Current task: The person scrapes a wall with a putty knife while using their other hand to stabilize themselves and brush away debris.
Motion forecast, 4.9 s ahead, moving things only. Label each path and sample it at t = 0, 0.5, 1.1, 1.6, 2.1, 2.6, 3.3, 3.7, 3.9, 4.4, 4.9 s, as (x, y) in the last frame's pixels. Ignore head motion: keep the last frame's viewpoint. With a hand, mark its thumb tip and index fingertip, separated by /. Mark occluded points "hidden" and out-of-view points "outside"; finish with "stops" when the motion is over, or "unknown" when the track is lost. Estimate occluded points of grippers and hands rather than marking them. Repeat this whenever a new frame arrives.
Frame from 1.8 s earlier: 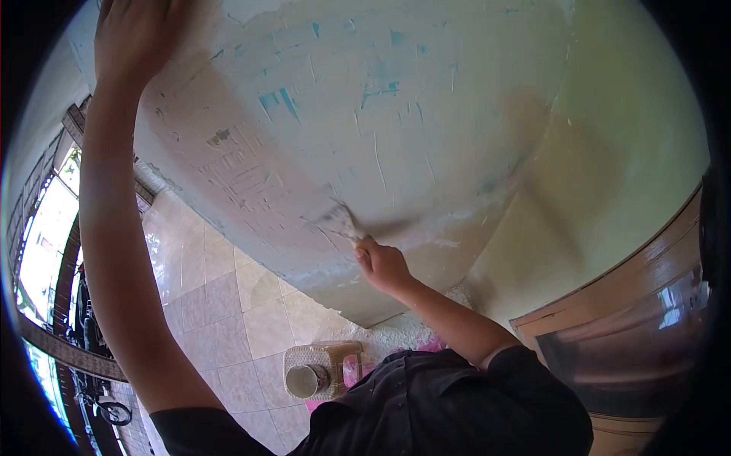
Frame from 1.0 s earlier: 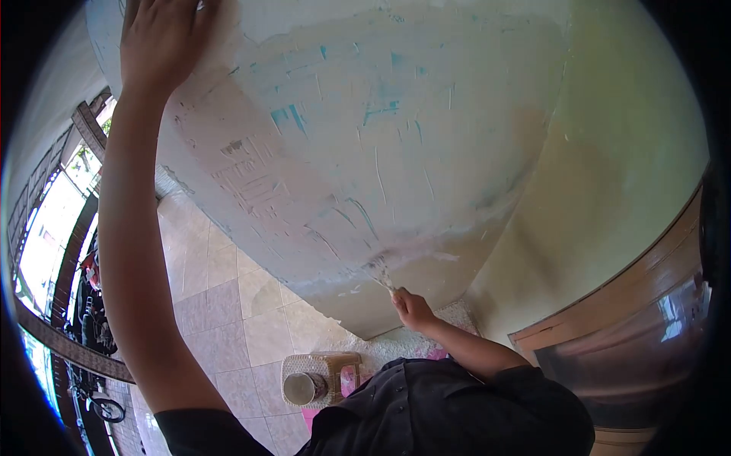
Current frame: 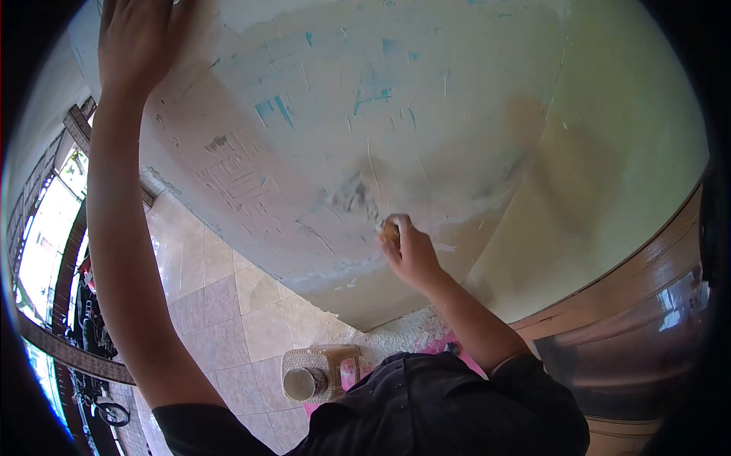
putty knife with yellow handle: (371, 212) (393, 233) (379, 238) (370, 268) (375, 297) (381, 240) (506, 118) (521, 45) (504, 63) (506, 69) (521, 52)
right hand: (381, 239)/(390, 224) (390, 255)/(400, 246) (375, 261)/(388, 256) (371, 290)/(382, 283) (382, 312)/(392, 305) (385, 260)/(396, 255) (499, 153)/(514, 134) (526, 87)/(536, 71) (507, 102)/(513, 86) (513, 105)/(520, 86) (528, 95)/(534, 76)

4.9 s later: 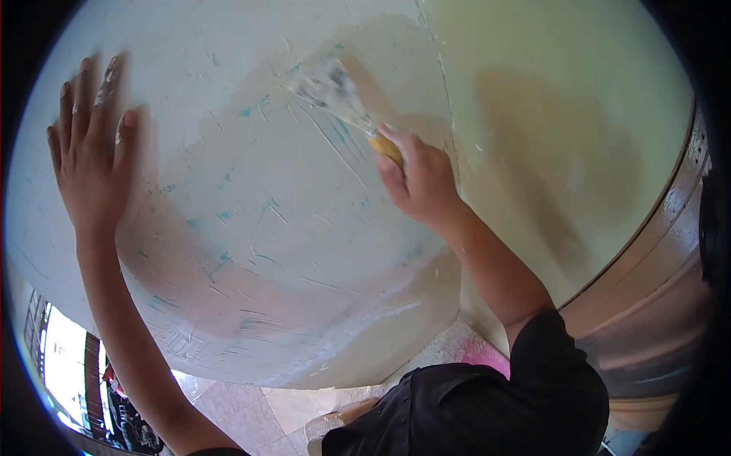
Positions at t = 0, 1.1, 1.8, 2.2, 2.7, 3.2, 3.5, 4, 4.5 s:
putty knife with yellow handle: (354, 113) (446, 253) (436, 268) (357, 158) (408, 236) (418, 292) (370, 226) (401, 318) (256, 202)
right hand: (382, 167)/(384, 133) (450, 276)/(453, 261) (442, 287)/(442, 271) (382, 208)/(378, 175) (423, 265)/(420, 245) (425, 312)/(426, 296) (386, 265)/(388, 239) (412, 339)/(413, 324) (285, 251)/(284, 217)

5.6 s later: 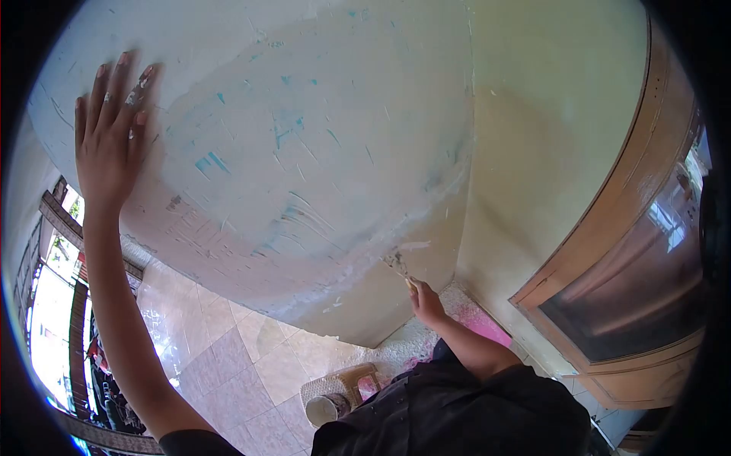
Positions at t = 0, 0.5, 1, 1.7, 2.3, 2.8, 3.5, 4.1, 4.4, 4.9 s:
putty knife with yellow handle: (402, 270) (315, 160) (320, 176) (356, 229) (368, 293) (331, 244) (276, 226) (247, 178) (276, 208) (267, 194)
right hand: (410, 291)/(411, 278) (328, 197)/(327, 171) (337, 212)/(333, 184) (370, 257)/(367, 235) (376, 310)/(375, 296) (340, 268)/(338, 248) (291, 256)/(284, 233) (274, 220)/(272, 190) (287, 243)/(289, 222) (286, 242)/(292, 217)

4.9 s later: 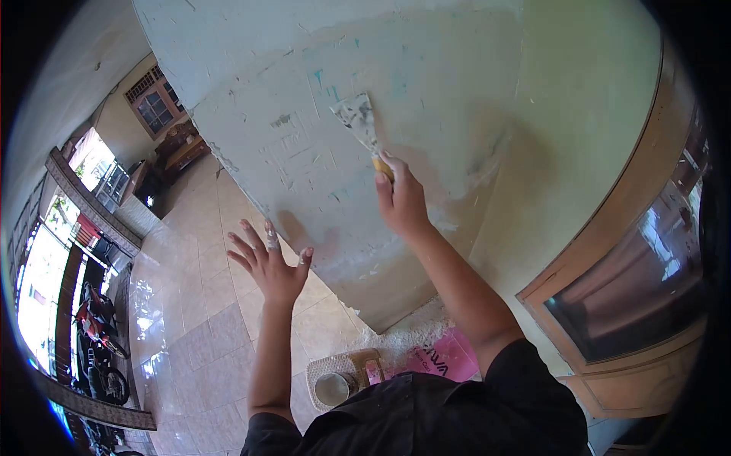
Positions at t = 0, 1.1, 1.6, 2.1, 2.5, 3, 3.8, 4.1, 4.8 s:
putty knife with yellow handle: (369, 137) (404, 259) (372, 252) (299, 158) (375, 258) (360, 286) (449, 220) (476, 174) (521, 72)
left hand: (311, 247)/(267, 219) (334, 291)/(301, 271) (337, 288)/(307, 269) (329, 288)/(300, 268) (327, 295)/(302, 275) (327, 296)/(299, 280) (372, 261)/(374, 269) (411, 201)/(409, 215) outside
right hand: (380, 182)/(386, 161) (406, 280)/(410, 267) (374, 276)/(376, 260) (314, 200)/(320, 176) (378, 285)/(382, 270) (367, 306)/(369, 294) (444, 247)/(457, 235) (474, 201)/(481, 190) (521, 96)/(526, 85)

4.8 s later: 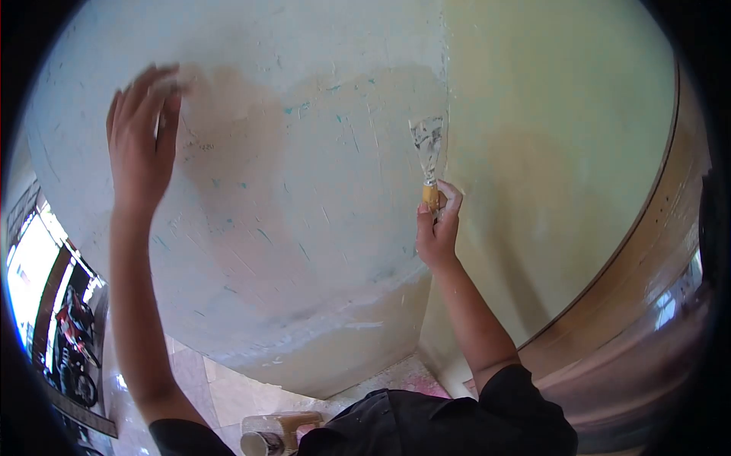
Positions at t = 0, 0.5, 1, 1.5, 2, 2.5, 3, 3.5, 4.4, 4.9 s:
putty knife with yellow handle: (429, 164) (391, 172) (419, 209) (431, 280) (429, 262) (443, 149) (440, 307) (432, 266) (244, 367) (230, 363)
left hand: (176, 100)/(177, 85) (197, 62)/(194, 19) unknown
right hand: (421, 205)/(437, 184) (392, 209)/(398, 191) (420, 240)/(425, 223) (432, 303)/(438, 291) (427, 283)/(432, 272) (442, 190)/(446, 175) (441, 329)/(447, 317) (429, 298)/(437, 282) (310, 288)/(316, 283) (241, 27)/outside

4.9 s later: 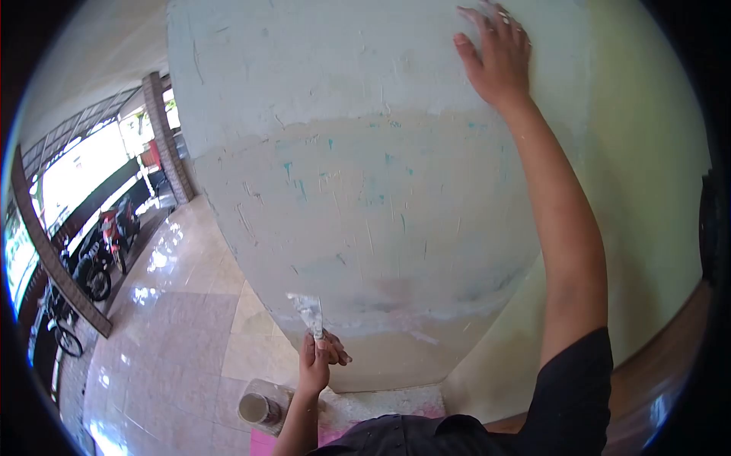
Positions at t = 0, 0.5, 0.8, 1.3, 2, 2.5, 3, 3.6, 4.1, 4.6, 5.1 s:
putty knife with yellow handle: (314, 323) (333, 188) (354, 322) (310, 213) (349, 241) (367, 339) (381, 331) (397, 201) (402, 346) (385, 297) (362, 267)
left hand: (322, 337)/(331, 336) (340, 225)/(353, 220) (363, 337)/(372, 338) (314, 237)/(328, 247) (352, 264)/(359, 275) (372, 354)/(376, 360) (383, 341)/(387, 350) (402, 233)/(408, 242) (402, 365)/(403, 367) (388, 313)/(389, 317) (369, 288)/(374, 293)

